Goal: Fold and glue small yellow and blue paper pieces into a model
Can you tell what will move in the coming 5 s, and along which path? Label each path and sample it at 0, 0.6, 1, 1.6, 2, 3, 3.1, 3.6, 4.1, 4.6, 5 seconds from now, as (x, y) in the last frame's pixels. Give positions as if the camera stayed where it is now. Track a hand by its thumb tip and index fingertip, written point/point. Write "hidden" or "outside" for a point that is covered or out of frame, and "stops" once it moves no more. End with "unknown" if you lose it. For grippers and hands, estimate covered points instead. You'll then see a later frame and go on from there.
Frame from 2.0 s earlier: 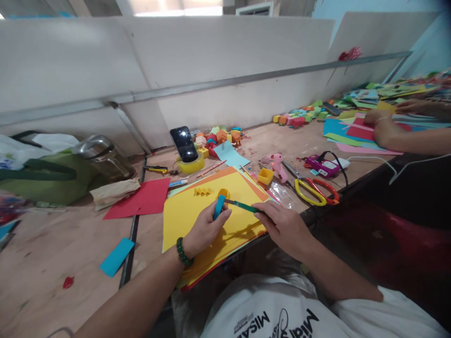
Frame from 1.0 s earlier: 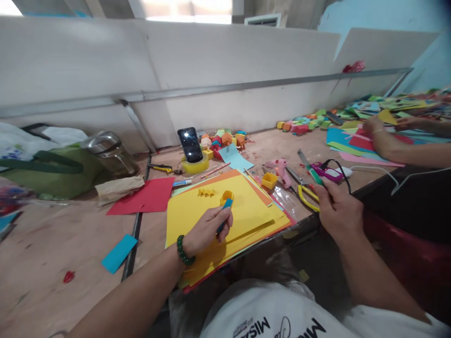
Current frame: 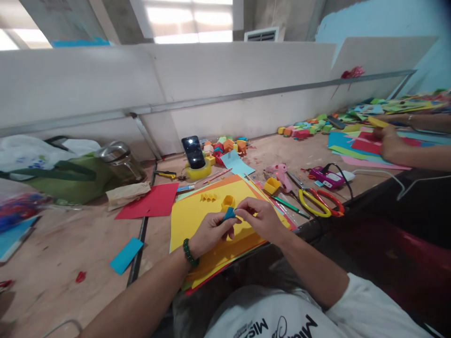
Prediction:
small blue paper strip: (230, 213) (246, 194) (223, 204) (225, 215) (233, 214) (222, 207) (224, 208) (227, 211) (227, 210) (230, 211) (231, 210)
small blue paper strip: (226, 217) (206, 212) (192, 209) stops
left hand: (240, 217)/(238, 230) (207, 200)/(201, 195) (226, 197)/(228, 208) (229, 207)/(226, 218) (229, 210)/(228, 219) (232, 210)/(227, 219) (232, 211)/(226, 220) (234, 216)/(228, 222) (236, 217)/(231, 220) (235, 218)/(234, 220) (237, 214)/(232, 225)
right hand: (238, 207)/(239, 213) (257, 203)/(255, 203) (242, 215)/(237, 213) (226, 225)/(236, 220) (241, 210)/(244, 206) (243, 215)/(237, 214) (238, 220)/(229, 221) (237, 221)/(228, 226) (233, 219)/(230, 223) (232, 214)/(237, 220) (232, 215)/(239, 220)

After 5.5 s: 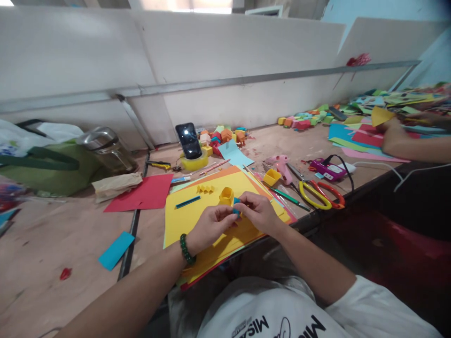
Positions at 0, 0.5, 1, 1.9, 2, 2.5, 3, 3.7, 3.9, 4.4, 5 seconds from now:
small blue paper strip: (236, 206) (235, 209) (233, 208) (230, 207) (232, 210) (234, 210) (234, 213) (237, 217) (239, 221) (235, 220) (234, 222)
left hand: (244, 215)/(241, 219) (243, 214)/(238, 222) (239, 213)/(237, 220) (229, 209)/(234, 211) (230, 212)/(237, 211) (233, 212)/(236, 214) (237, 217)/(234, 218) (242, 217)/(233, 233) (242, 219)/(231, 238) (237, 215)/(230, 232) (236, 215)/(224, 231)
right hand: (233, 204)/(241, 211) (233, 207)/(240, 214) (235, 209)/(235, 212) (234, 212)/(232, 208) (234, 211)/(234, 209) (235, 210)/(238, 213) (236, 211)/(241, 216) (239, 213)/(245, 224) (238, 215)/(244, 226) (236, 217)/(240, 228) (235, 219)/(244, 229)

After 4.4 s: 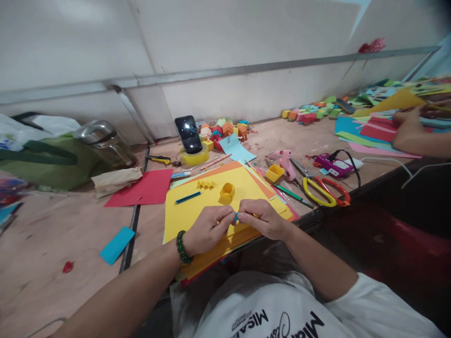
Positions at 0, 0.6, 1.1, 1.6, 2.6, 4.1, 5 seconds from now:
small blue paper strip: (235, 218) (235, 219) (232, 203) (234, 204) (236, 209) stops
left hand: (237, 213)/(231, 230) (237, 212)/(225, 228) (236, 206)/(236, 218) (239, 209)/(237, 220) (242, 211)/(240, 221) (245, 214)/(240, 221) (238, 206)/(232, 211)
right hand: (237, 215)/(241, 225) (236, 217)/(245, 226) (236, 208)/(241, 214) (240, 205)/(235, 205) (240, 210)/(237, 214) (239, 211)/(238, 215) (237, 210)/(240, 219)

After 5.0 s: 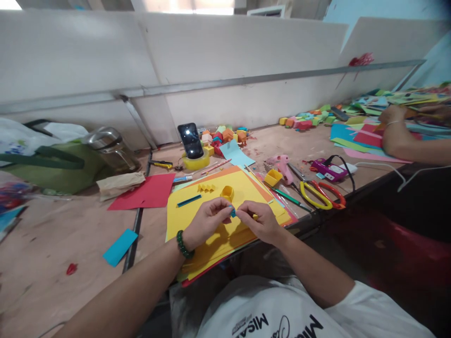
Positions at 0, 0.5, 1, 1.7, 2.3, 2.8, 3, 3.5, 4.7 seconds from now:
small blue paper strip: (233, 212) (234, 208) (237, 207) (235, 206) (231, 203) (237, 205) (242, 208) (237, 208) (238, 211)
left hand: (238, 208)/(232, 213) (241, 211)/(238, 223) (239, 213)/(234, 225) (238, 212)/(233, 227) (236, 206)/(233, 218) (238, 213)/(237, 225) (240, 219)/(240, 230) (237, 210)/(236, 210) (238, 210)/(239, 212)
right hand: (237, 212)/(240, 221) (236, 213)/(240, 213) (238, 214)/(236, 212) (239, 211)/(235, 215) (238, 216)/(225, 212) (234, 212)/(236, 213) (236, 214)/(242, 218) (239, 215)/(234, 203) (244, 207)/(241, 209)

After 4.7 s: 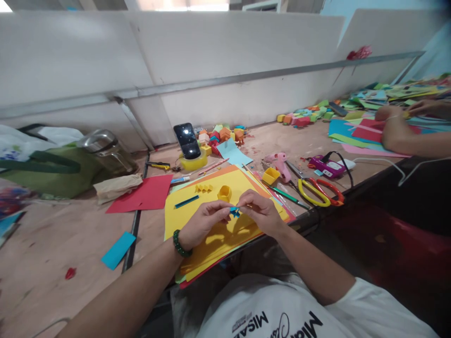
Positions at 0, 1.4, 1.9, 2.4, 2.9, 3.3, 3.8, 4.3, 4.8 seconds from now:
small blue paper strip: (235, 211) (229, 210) (228, 212) (244, 189) stops
small blue paper strip: (187, 202) (187, 202) (187, 202) (187, 202) (187, 202) (189, 198) (224, 194) (240, 209) (224, 202)
left hand: (234, 211)/(236, 212) (227, 209)/(233, 207) (228, 208)/(231, 212) (204, 193)/(207, 187) (161, 221)/(162, 219) (190, 204)/(188, 205) (216, 200)/(216, 203) (245, 219)/(236, 227) (232, 205)/(226, 208)
right hand: (240, 207)/(238, 210) (239, 217)/(226, 216) (233, 215)/(225, 220) (248, 194)/(242, 197) (249, 195)/(243, 195) (261, 190)/(257, 190) (245, 198)/(240, 189) (235, 202)/(238, 189) (234, 214)/(226, 215)

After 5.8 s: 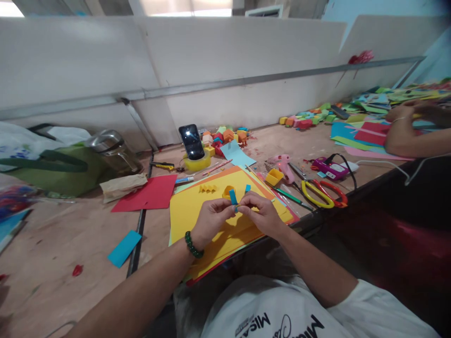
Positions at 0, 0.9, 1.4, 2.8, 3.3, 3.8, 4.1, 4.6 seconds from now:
small blue paper strip: (234, 199) (233, 198) (232, 198) (238, 197) (243, 201) (233, 203) (235, 201) (235, 198)

